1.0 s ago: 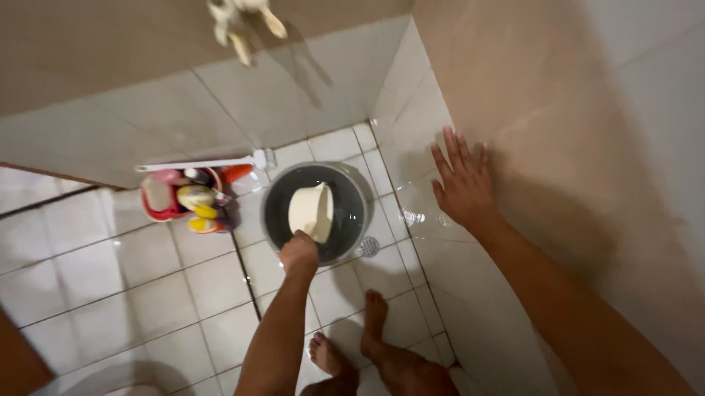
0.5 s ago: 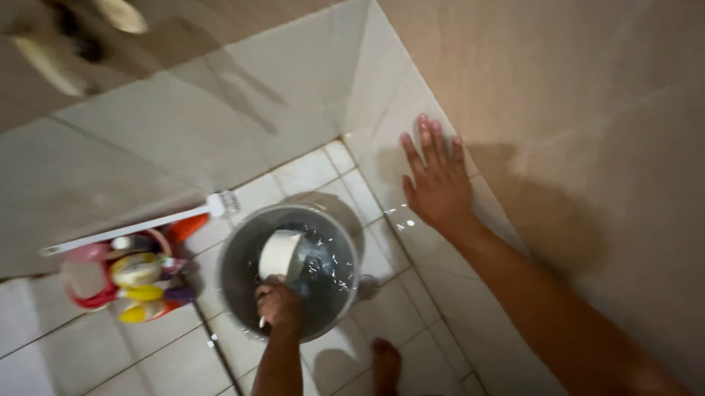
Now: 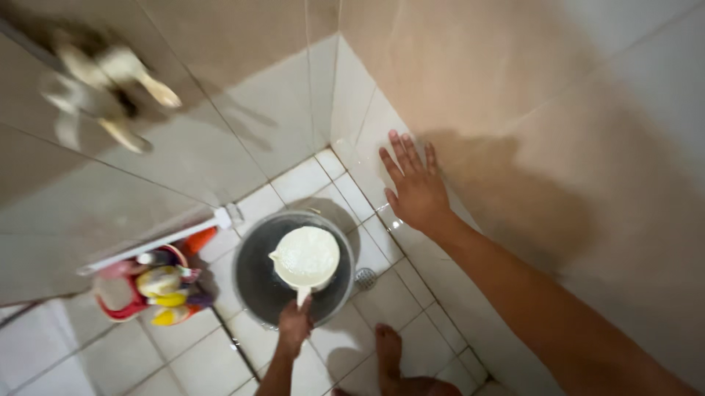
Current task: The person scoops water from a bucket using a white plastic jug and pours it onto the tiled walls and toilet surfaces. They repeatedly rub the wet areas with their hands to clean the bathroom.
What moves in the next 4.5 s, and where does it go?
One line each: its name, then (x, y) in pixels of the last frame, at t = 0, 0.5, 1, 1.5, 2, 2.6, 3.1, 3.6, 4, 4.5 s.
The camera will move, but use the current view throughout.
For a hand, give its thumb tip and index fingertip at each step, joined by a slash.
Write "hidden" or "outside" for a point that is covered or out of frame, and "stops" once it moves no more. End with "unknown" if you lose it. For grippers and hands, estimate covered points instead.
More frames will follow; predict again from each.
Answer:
white plastic jug: (306, 257) (302, 313) hidden hidden hidden hidden hidden hidden hidden hidden
left hand: (307, 295)/(309, 306) outside unknown
right hand: (385, 186)/(382, 145) (442, 141)/(414, 77) (554, 102)/outside unknown

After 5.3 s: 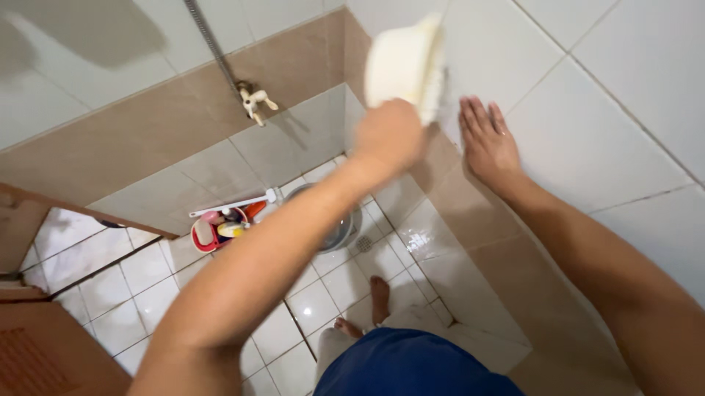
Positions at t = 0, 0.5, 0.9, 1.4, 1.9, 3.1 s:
white plastic jug: (404, 68) (295, 42) (279, 110) (302, 132) (291, 118) hidden
left hand: (418, 128)/(402, 125) (316, 103)/(303, 101) (294, 143)/(289, 145) (316, 148)/(318, 157) (223, 173)/(178, 164) outside
right hand: (472, 142)/(462, 109) (463, 130)/(444, 108) (423, 72)/(424, 71) (357, 62)/(363, 64) (310, 93)/(288, 67) outside

